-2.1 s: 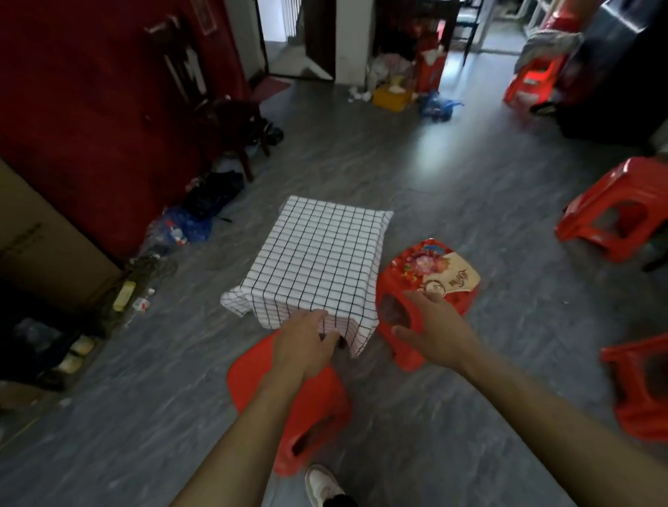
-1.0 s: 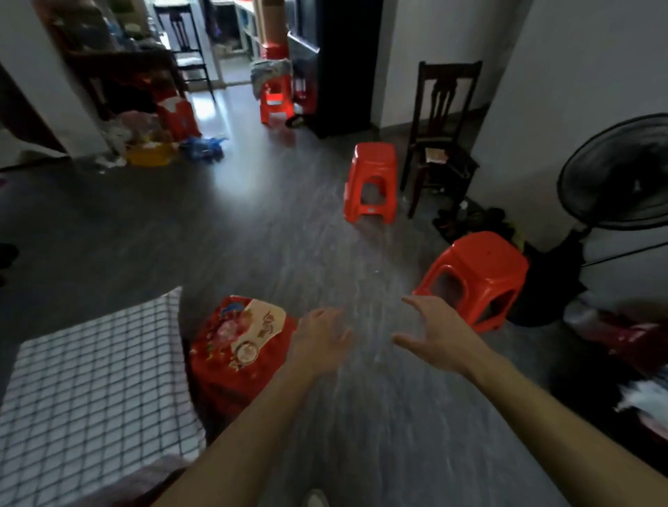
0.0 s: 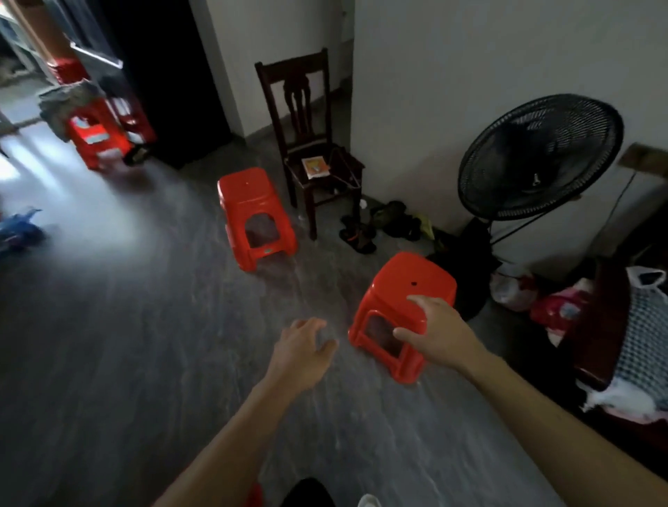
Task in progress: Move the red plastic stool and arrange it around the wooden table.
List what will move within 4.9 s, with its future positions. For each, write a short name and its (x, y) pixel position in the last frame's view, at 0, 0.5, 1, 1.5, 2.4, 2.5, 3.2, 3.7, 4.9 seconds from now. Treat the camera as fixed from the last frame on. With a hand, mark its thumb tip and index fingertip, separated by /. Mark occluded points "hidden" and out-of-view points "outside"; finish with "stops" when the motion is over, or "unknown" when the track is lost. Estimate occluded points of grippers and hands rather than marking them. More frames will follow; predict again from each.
short red plastic stool: (405, 303) (405, 303) (405, 303) (416, 302) (382, 277) (369, 268) (222, 221) (125, 215) outside
left hand: (336, 340)/(324, 324) (367, 248)/(364, 243) (388, 246)/(386, 241) (395, 276)/(395, 265) (364, 253)/(359, 244) (350, 244)/(344, 236) (192, 211)/(165, 199) (93, 199)/(56, 201) outside
right hand: (394, 333)/(410, 297) (397, 254)/(416, 240) (420, 258)/(437, 244) (417, 293)/(437, 275) (387, 262)/(409, 239) (374, 253)/(394, 227) (220, 194)/(224, 163) (112, 176)/(106, 155) outside

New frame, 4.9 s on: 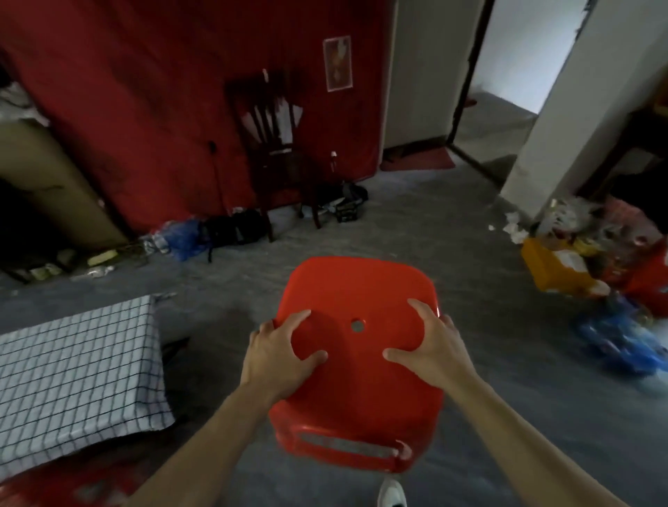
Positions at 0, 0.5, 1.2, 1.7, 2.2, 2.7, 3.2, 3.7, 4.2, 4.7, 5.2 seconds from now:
short red plastic stool: (357, 353) (316, 286) (257, 245) (213, 266) (212, 318) (216, 338) (204, 330) (215, 334) (215, 334) (215, 334) hidden
left hand: (327, 350)/(307, 306) (288, 279)/(259, 251) (226, 230)/(203, 220) (186, 254)/(161, 258) (188, 317)/(168, 323) (191, 337)/(176, 342) (172, 330)/(154, 334) (182, 291)/(162, 310) (272, 397)/(262, 442) outside outside
right hand: (381, 353)/(411, 295) (331, 264)/(342, 220) (257, 216)/(261, 190) (215, 236)/(201, 217) (206, 293)/(191, 280) (210, 314)/(201, 303) (185, 294)/(174, 284) (193, 271)/(169, 269) (225, 348)/(185, 368) outside outside

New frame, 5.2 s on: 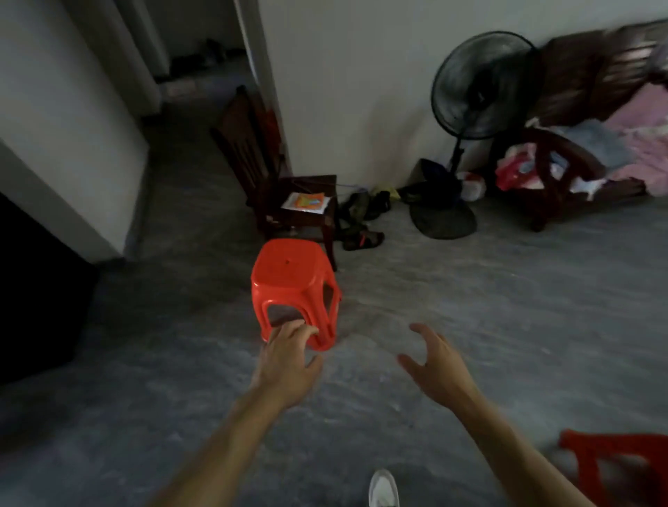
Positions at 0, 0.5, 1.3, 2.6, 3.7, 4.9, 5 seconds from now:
tall red plastic stool: (294, 287) (294, 287) (294, 287) (297, 284) (198, 243) outside outside
left hand: (320, 359)/(314, 337) (282, 278)/(279, 271) (262, 222)/(259, 226) (268, 253)/(260, 244) (167, 212)/(121, 204) outside outside
right hand: (397, 355)/(411, 325) (340, 268)/(345, 247) (300, 213)/(304, 202) (286, 258)/(303, 235) (198, 191)/(183, 160) outside outside

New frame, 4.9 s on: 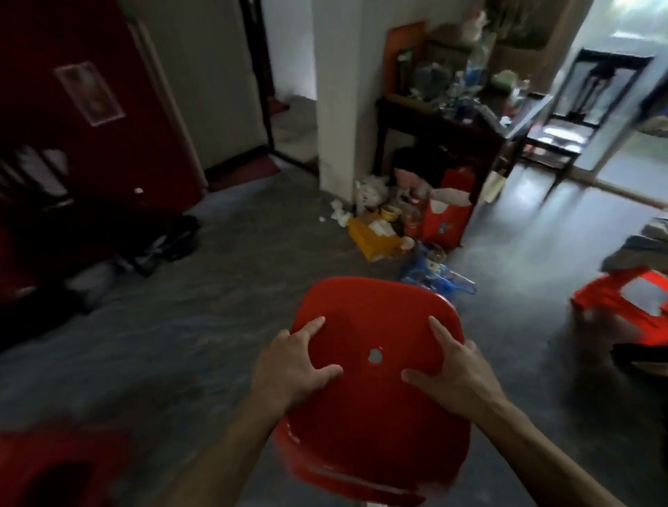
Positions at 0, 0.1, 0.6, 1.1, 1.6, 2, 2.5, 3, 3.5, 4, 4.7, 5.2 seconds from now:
tall red plastic stool: (374, 382) (343, 360) (191, 308) (65, 269) outside outside outside outside outside outside outside outside
left hand: (345, 367)/(321, 311) (313, 350)/(286, 298) (157, 312)/(119, 286) (29, 280)/outside outside outside outside outside outside outside outside outside
right hand: (399, 373)/(433, 312) (367, 348)/(393, 286) (202, 285)/(216, 236) (74, 250)/(81, 211) outside outside outside outside outside outside outside outside

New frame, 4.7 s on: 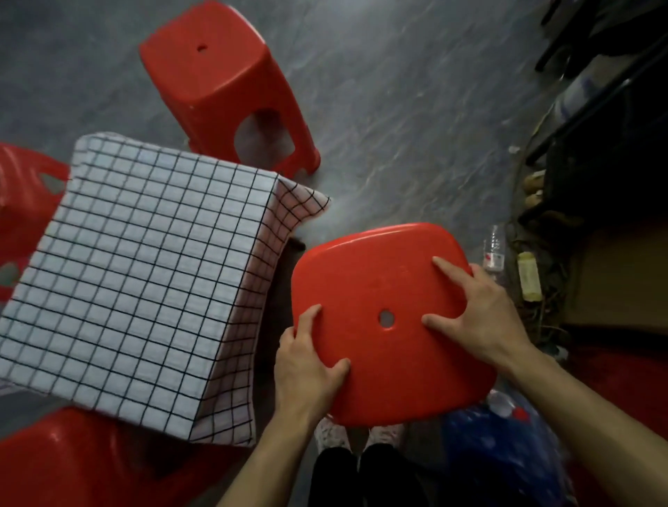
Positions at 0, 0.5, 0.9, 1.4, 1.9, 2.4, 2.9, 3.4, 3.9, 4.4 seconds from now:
tall red plastic stool: (387, 322) (378, 318) (386, 310) (384, 309) (367, 315) (367, 310) (416, 335) (414, 333) (425, 332) (419, 328)
left hand: (350, 360)/(317, 302) (336, 336)/(308, 295) (339, 332)/(306, 286) (337, 317)/(306, 305) (317, 318)/(288, 276) (330, 322)/(298, 288) (381, 346)/(350, 304) (387, 355)/(355, 310) (395, 357)/(361, 307) (370, 364)/(351, 315)
right hand: (421, 319)/(436, 254) (391, 310)/(403, 259) (387, 305)/(406, 248) (387, 305)/(427, 247) (382, 334)/(439, 291) (387, 332)/(433, 323) (441, 362)/(493, 348) (448, 362)/(502, 344) (457, 368)/(513, 354) (454, 391)/(507, 345)

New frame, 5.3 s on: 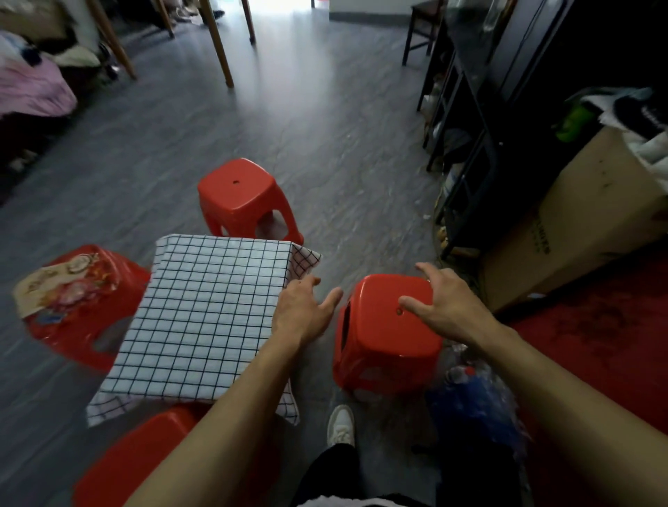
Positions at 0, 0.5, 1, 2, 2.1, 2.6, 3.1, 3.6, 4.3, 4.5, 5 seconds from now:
left hand: (339, 288)/(317, 280) (276, 444)/(251, 420) outside outside outside outside outside outside outside outside/(19, 479) (80, 491)/(115, 460)
right hand: (397, 299)/(418, 264) (343, 434)/(360, 363) outside outside outside outside outside outside outside outside outside

